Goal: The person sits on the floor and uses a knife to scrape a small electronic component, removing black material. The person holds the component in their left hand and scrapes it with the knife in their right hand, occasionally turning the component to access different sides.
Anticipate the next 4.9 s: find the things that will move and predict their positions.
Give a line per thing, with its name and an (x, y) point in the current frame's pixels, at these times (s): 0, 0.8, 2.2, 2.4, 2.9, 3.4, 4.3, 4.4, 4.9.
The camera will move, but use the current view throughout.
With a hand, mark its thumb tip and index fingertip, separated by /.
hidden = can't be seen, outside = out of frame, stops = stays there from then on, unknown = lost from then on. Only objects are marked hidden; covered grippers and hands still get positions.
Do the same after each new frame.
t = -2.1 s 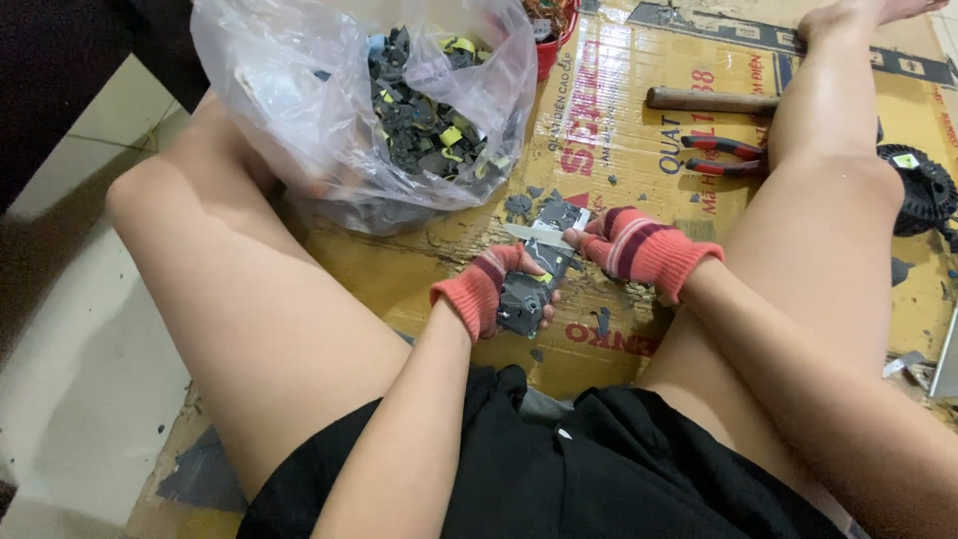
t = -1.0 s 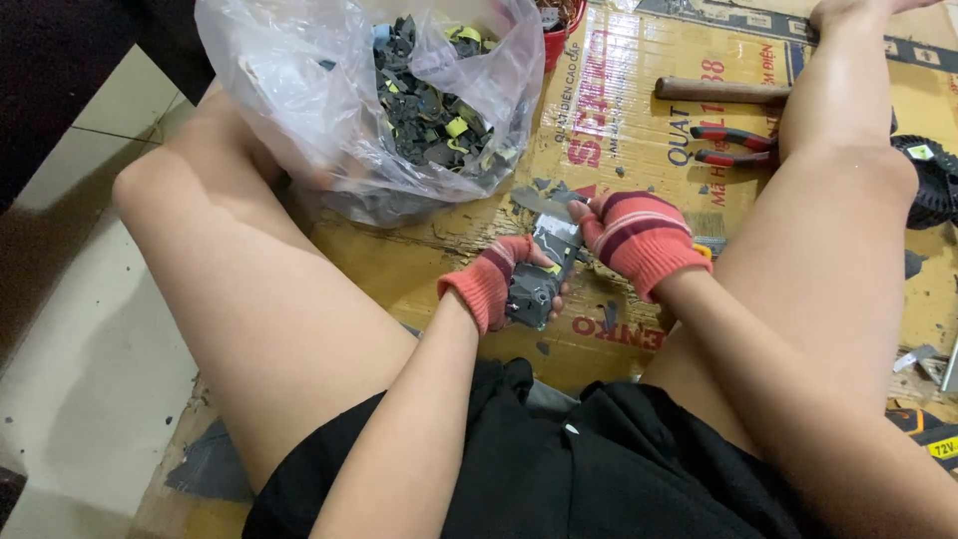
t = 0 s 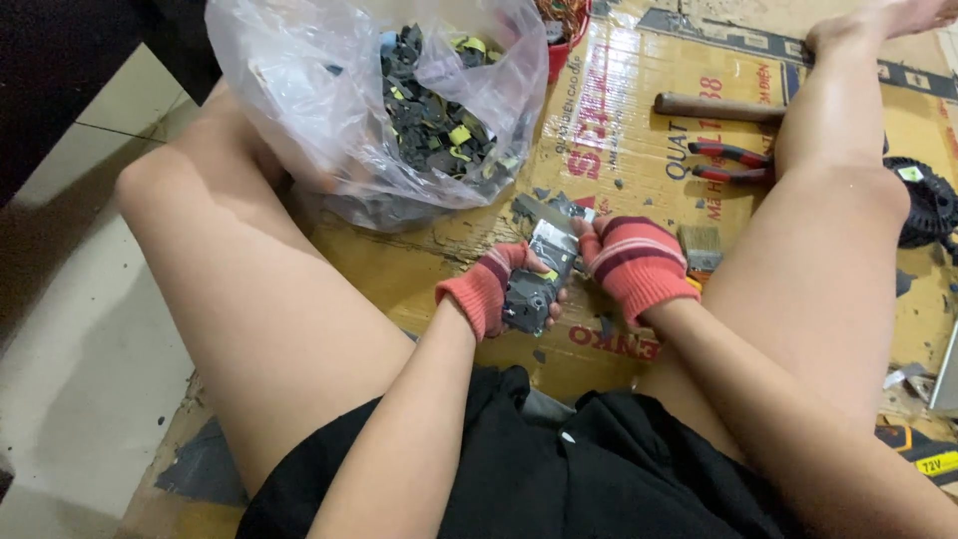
right hand: (587, 234)/(586, 254) (586, 244)/(584, 258) (571, 229)/(576, 250) (569, 232)/(579, 253) (569, 225)/(582, 254) (567, 232)/(579, 254) (568, 236)/(580, 253) (565, 239)/(574, 259) (574, 233)/(583, 254)

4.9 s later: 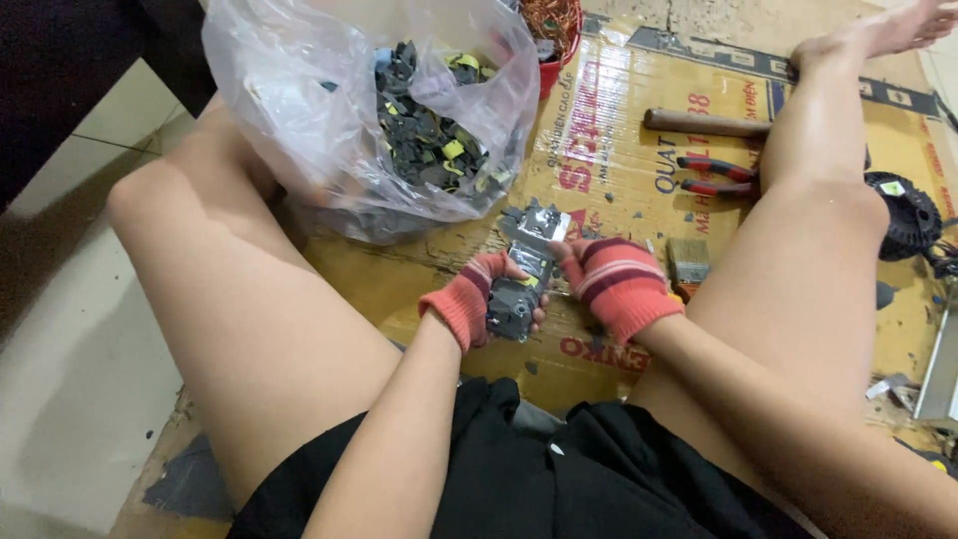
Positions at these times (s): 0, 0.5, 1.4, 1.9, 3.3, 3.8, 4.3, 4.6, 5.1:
small steel knife: (542, 244) (547, 240) (571, 208) (568, 208) (573, 236) (562, 221) (564, 183) (555, 198) (550, 206)
right hand: (562, 243)/(572, 263) (566, 252)/(577, 270) (592, 226)/(598, 241) (584, 217)/(594, 235) (588, 247)/(594, 272) (570, 222)/(585, 251) (560, 205)/(578, 213) (574, 213)/(586, 225) (570, 228)/(585, 240)

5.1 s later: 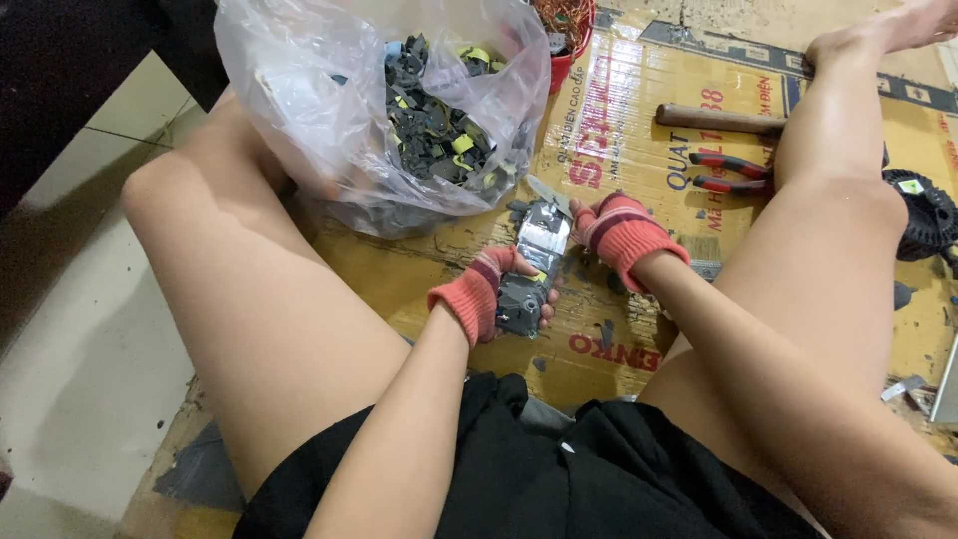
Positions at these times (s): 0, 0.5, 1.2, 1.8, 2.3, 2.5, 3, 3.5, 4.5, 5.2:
small steel knife: (558, 202) (561, 211) (572, 227) (531, 193) (572, 171) (570, 172) (549, 200) stops
right hand: (578, 225)/(593, 238) (569, 218)/(579, 236) (584, 233)/(595, 255) (552, 210)/(573, 225) (587, 215)/(591, 216) (574, 183)/(607, 233) (567, 222)/(582, 245) (553, 221)/(577, 250) (565, 209)/(577, 222) (568, 212)/(581, 225)

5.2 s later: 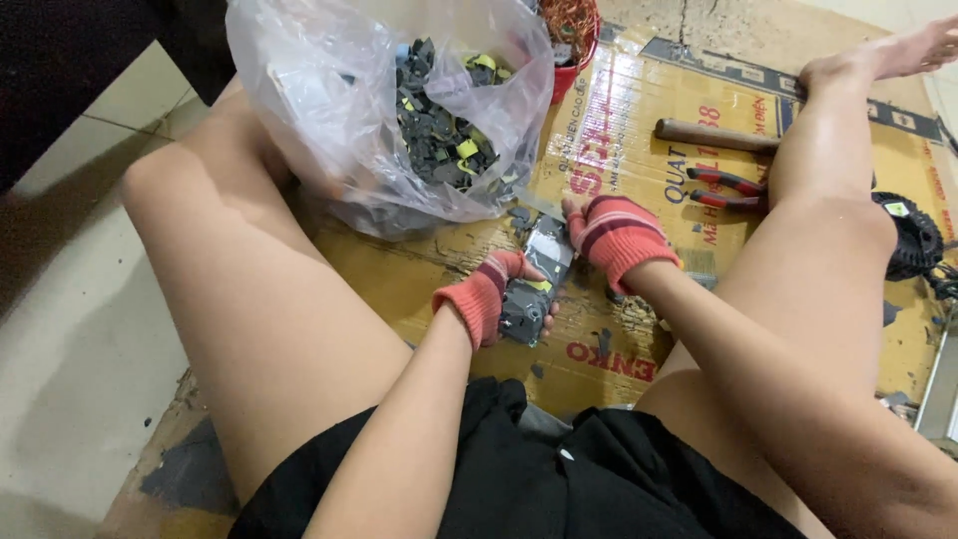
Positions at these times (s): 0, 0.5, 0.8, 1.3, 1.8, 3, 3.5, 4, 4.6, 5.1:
small steel knife: (551, 211) (555, 215) (551, 212) (539, 209) (584, 193) (555, 230) (555, 212) (550, 213) (543, 244) (561, 211)
left hand: (542, 275)/(549, 287) (546, 274)/(550, 296) (544, 266)/(544, 284) (549, 277)/(551, 286) (567, 273)/(553, 295) (553, 280)/(550, 288) (551, 281)/(552, 287) (556, 284)/(549, 289) (543, 278)/(547, 281) (545, 278)/(550, 284)
right hand: (574, 220)/(586, 233) (577, 227)/(587, 249) (566, 223)/(583, 251) (562, 215)/(595, 224) (569, 216)/(591, 224) (571, 233)/(576, 246) (574, 208)/(585, 231) (570, 222)/(581, 247) (563, 246)/(573, 275) (581, 219)/(588, 243)

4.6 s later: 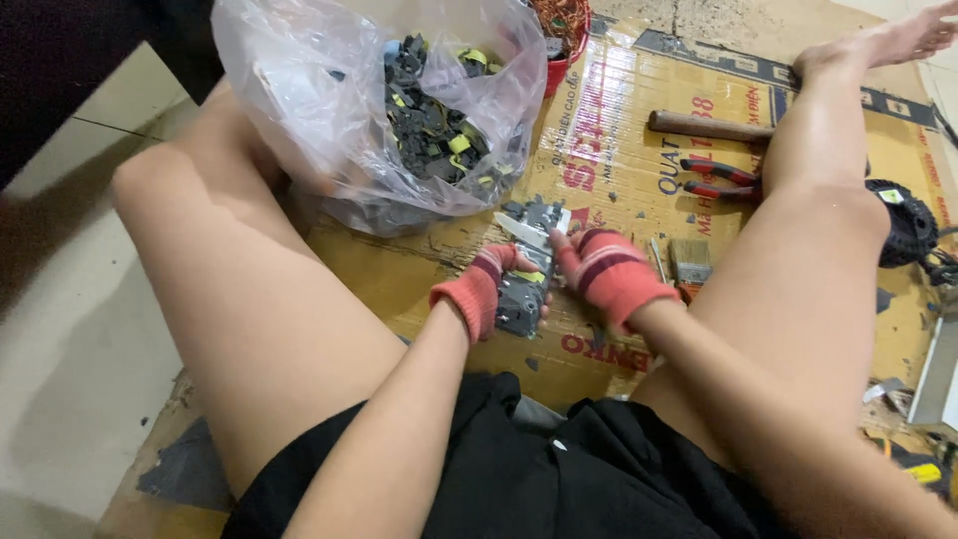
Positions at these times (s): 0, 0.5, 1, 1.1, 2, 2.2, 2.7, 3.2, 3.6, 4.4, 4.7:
small steel knife: (537, 238) (554, 204) (556, 212) (557, 213) (554, 217) (552, 214) (541, 204) (535, 198) (537, 192) (562, 197) (552, 237)
left hand: (538, 272)/(542, 275) (540, 272)/(546, 278) (540, 273)/(546, 283) (542, 274)/(547, 284) (536, 274)/(547, 278) (537, 276)/(550, 286) (538, 274)/(547, 283) (554, 288)/(550, 291) (533, 272)/(547, 279) (536, 263)/(549, 271) (525, 256)/(543, 263)
right hand: (557, 239)/(568, 268) (575, 212)/(583, 235) (573, 216)/(579, 240) (572, 216)/(580, 239) (569, 218)/(579, 241) (571, 226)/(577, 245) (557, 211)/(574, 238) (548, 231)/(562, 236) (548, 217)/(562, 231) (574, 202)/(576, 211) (579, 261)/(571, 262)

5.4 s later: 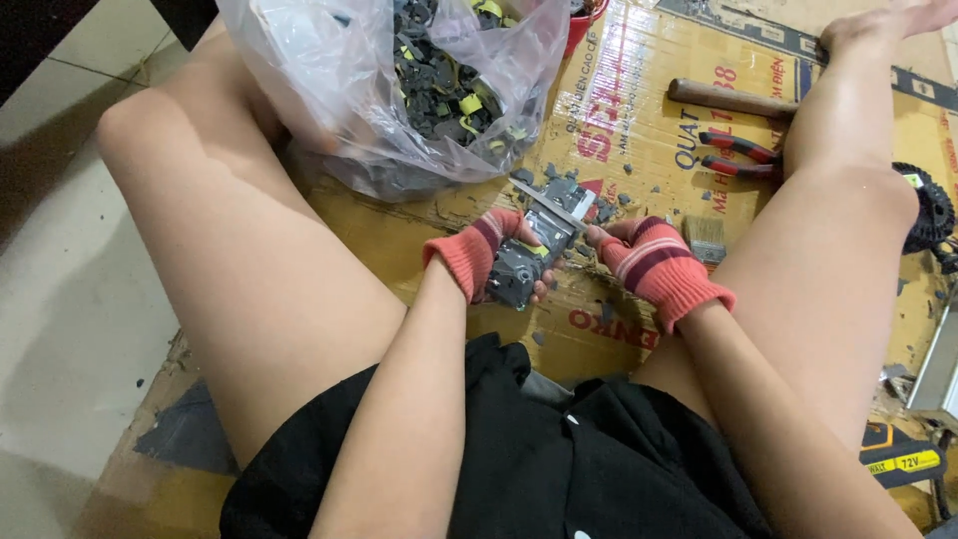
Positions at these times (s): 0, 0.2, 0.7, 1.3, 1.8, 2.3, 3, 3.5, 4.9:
black-coated rectangular electronic component: (537, 244) (538, 244) (544, 264) (531, 255) (532, 259) (540, 249) (538, 252) (539, 252) (532, 236)
small steel knife: (561, 213) (558, 211) (573, 171) (556, 217) (552, 208) (590, 187) (598, 209) (582, 204) (617, 177)
left hand: (527, 234)/(545, 260) (528, 235)/(545, 262) (539, 260)/(547, 285) (528, 249)/(542, 270) (527, 249)/(542, 271) (535, 249)/(548, 267) (537, 245)/(550, 268) (537, 243)/(553, 264) (527, 233)/(534, 244)
right hand: (594, 237)/(593, 253) (584, 236)/(589, 249) (604, 197)/(611, 205) (589, 241)/(591, 250) (577, 228)/(582, 239) (612, 211)/(617, 217) (611, 232)/(610, 229) (595, 222)/(600, 229) (649, 194)/(647, 203)

